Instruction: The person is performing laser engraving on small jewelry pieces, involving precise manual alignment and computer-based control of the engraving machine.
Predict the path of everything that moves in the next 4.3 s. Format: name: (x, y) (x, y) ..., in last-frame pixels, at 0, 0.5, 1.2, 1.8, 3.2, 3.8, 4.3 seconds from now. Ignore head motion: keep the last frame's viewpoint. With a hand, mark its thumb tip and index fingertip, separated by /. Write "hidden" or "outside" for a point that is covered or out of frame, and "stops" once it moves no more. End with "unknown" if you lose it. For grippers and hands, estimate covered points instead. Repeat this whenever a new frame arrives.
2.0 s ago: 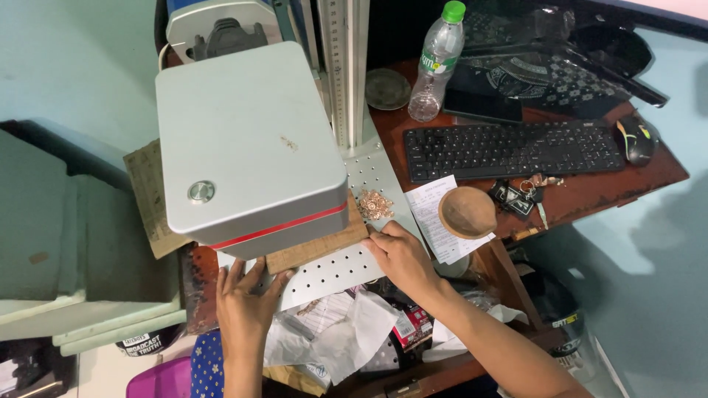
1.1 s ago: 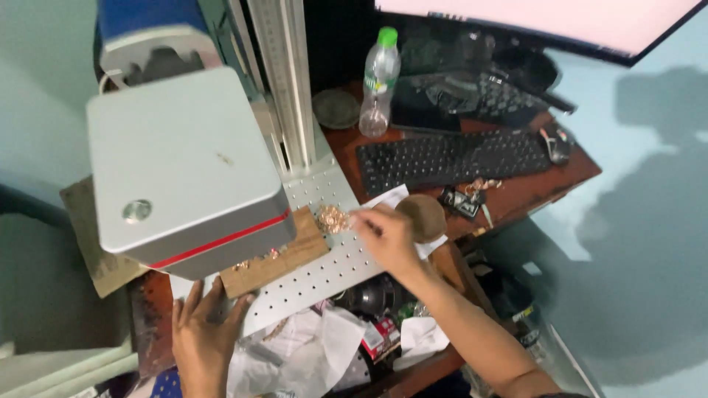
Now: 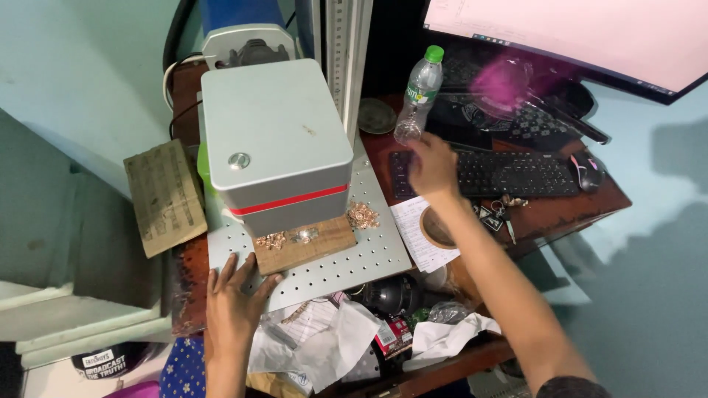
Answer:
small rose-gold jewelry piece: (304, 235) (303, 235) (305, 234) (355, 210) hidden hidden hidden
small rose-gold jewelry piece: hidden hidden hidden hidden (285, 238) (283, 275) (286, 280)
left hand: (281, 278)/(249, 255) (259, 267)/(252, 259) (258, 264)/(251, 256) (256, 264)/(250, 255) (283, 280)/(263, 252) (284, 287)/(287, 280) (280, 281)/(289, 290)
right hand: (418, 161)/(405, 141) (305, 241)/(320, 245) (311, 234)/(310, 227) (360, 204)/(357, 203) (289, 240)/(286, 238) (286, 277)/(280, 271) (290, 282)/(288, 276)

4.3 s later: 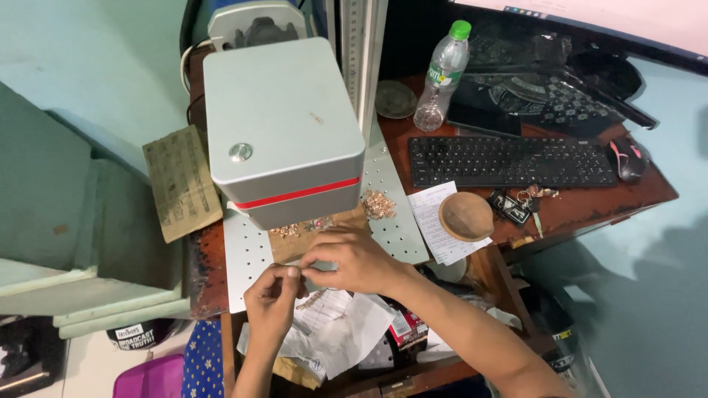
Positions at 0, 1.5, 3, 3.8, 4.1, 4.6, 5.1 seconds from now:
small rose-gold jewelry piece: (301, 270) (318, 220) (323, 226) stops
left hand: (295, 270)/(303, 279) (256, 257)/(275, 272) (290, 268)/(252, 236) (296, 264)/(268, 245) stops
right hand: (304, 272)/(303, 266) (321, 215)/(320, 209) (364, 236)/(364, 211) (372, 241)/(373, 222) stops

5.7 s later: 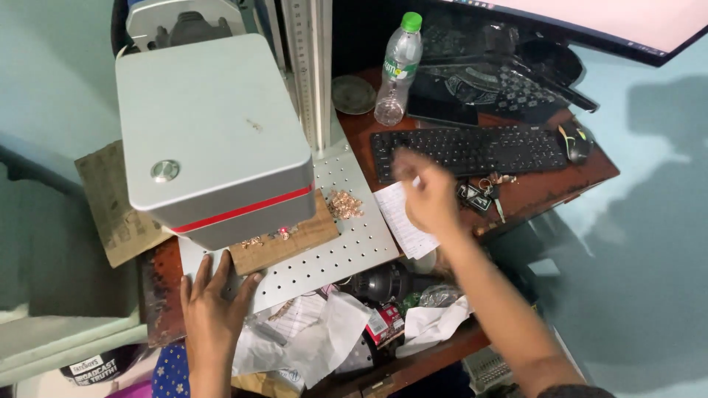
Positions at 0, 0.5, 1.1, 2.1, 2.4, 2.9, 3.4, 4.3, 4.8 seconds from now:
small rose-gold jewelry piece: (284, 232) (284, 232) (284, 232) (315, 286) (338, 316) (343, 341) (340, 311) hidden hidden
small rose-gold jewelry piece: hidden hidden hidden hidden hidden hidden hidden (253, 245) (291, 245)
left hand: (260, 277)/(225, 252) (260, 277)/(226, 252) (260, 276)/(225, 251) (313, 295)/(309, 283) (332, 320)/(337, 317) (345, 342)/(348, 334) (292, 345)/(310, 321) outside (298, 300)/(281, 243)
right hand: (400, 177)/(397, 159) (417, 142)/(404, 136) (312, 220)/(312, 220) (312, 282)/(308, 274) (348, 324)/(337, 302) (344, 337)/(347, 330) (347, 302)/(344, 298) (254, 251)/(256, 241) (291, 243)/(292, 259)

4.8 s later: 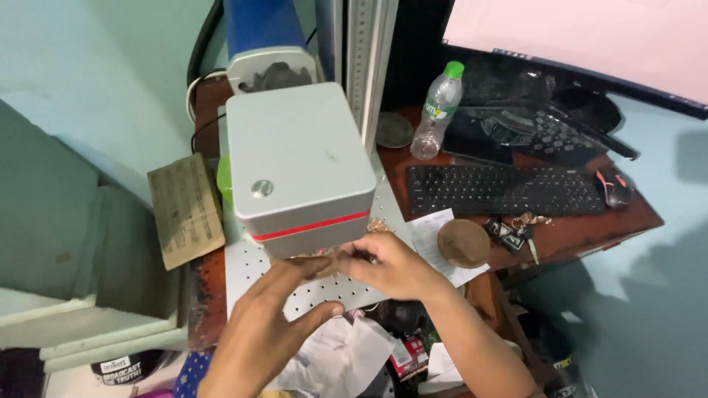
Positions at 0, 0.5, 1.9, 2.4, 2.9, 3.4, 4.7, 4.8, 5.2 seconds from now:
small rose-gold jewelry piece: (336, 261) (355, 266) (323, 245) (323, 244) (321, 247) (325, 252) stops
left hand: (343, 312)/(330, 258) (346, 272)/(350, 280) (275, 270)/(266, 246) (269, 275)/(258, 246) (270, 274)/(258, 246) (289, 274)/(261, 242) (294, 297)/(268, 283) stops
right hand: (337, 259)/(335, 274) (360, 270)/(354, 256) (324, 234)/(325, 238) (352, 226)/(352, 227) (336, 229)/(335, 228) (358, 235)/(357, 232) (367, 266)/(376, 261) stops

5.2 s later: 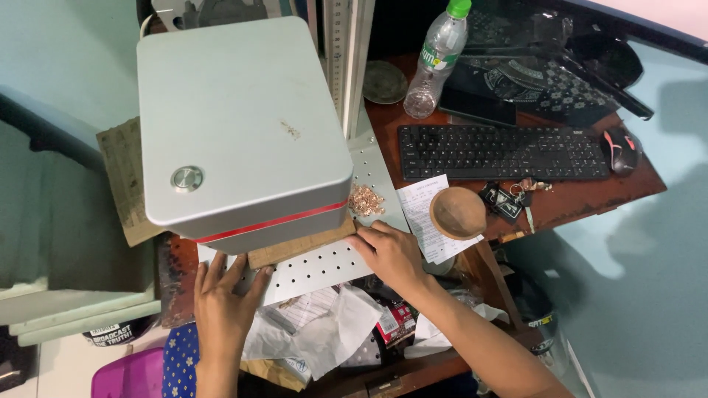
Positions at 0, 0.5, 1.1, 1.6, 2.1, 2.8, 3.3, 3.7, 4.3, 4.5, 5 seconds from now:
small rose-gold jewelry piece: (302, 229) (302, 229) (302, 229) (302, 229) (302, 229) (302, 229) (302, 229) (297, 227) (348, 357) outside outside
left hand: (270, 275)/(242, 256) (270, 275)/(241, 256) (267, 274)/(240, 252) (263, 276)/(236, 250) (267, 274)/(239, 248) (268, 275)/(239, 248) (268, 276)/(238, 248) (262, 282)/(228, 246) (345, 353)/(348, 351) (363, 391)/(364, 390) outside/(377, 395)
right hand: (350, 240)/(359, 237) (349, 240)/(358, 235) (347, 240)/(357, 234) (350, 241)/(358, 220) (430, 187)/(464, 164) (428, 187)/(460, 166) (421, 181)/(446, 158) (304, 228)/(302, 221) (355, 381)/(353, 350) outside/(372, 387) outside/(378, 389)

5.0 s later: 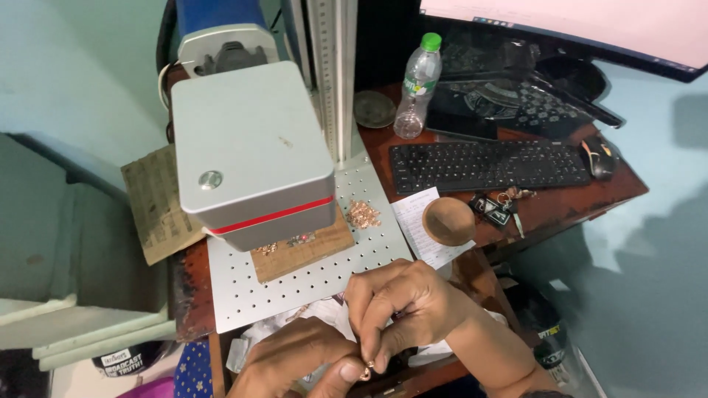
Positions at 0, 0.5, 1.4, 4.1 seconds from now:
left hand: (360, 363)/(369, 362) (355, 364)/(363, 372) (356, 352)/(364, 365) outside
right hand: (375, 369)/(367, 351) (370, 358)/(361, 350) (358, 355)/(358, 357) (265, 246)/(268, 248)

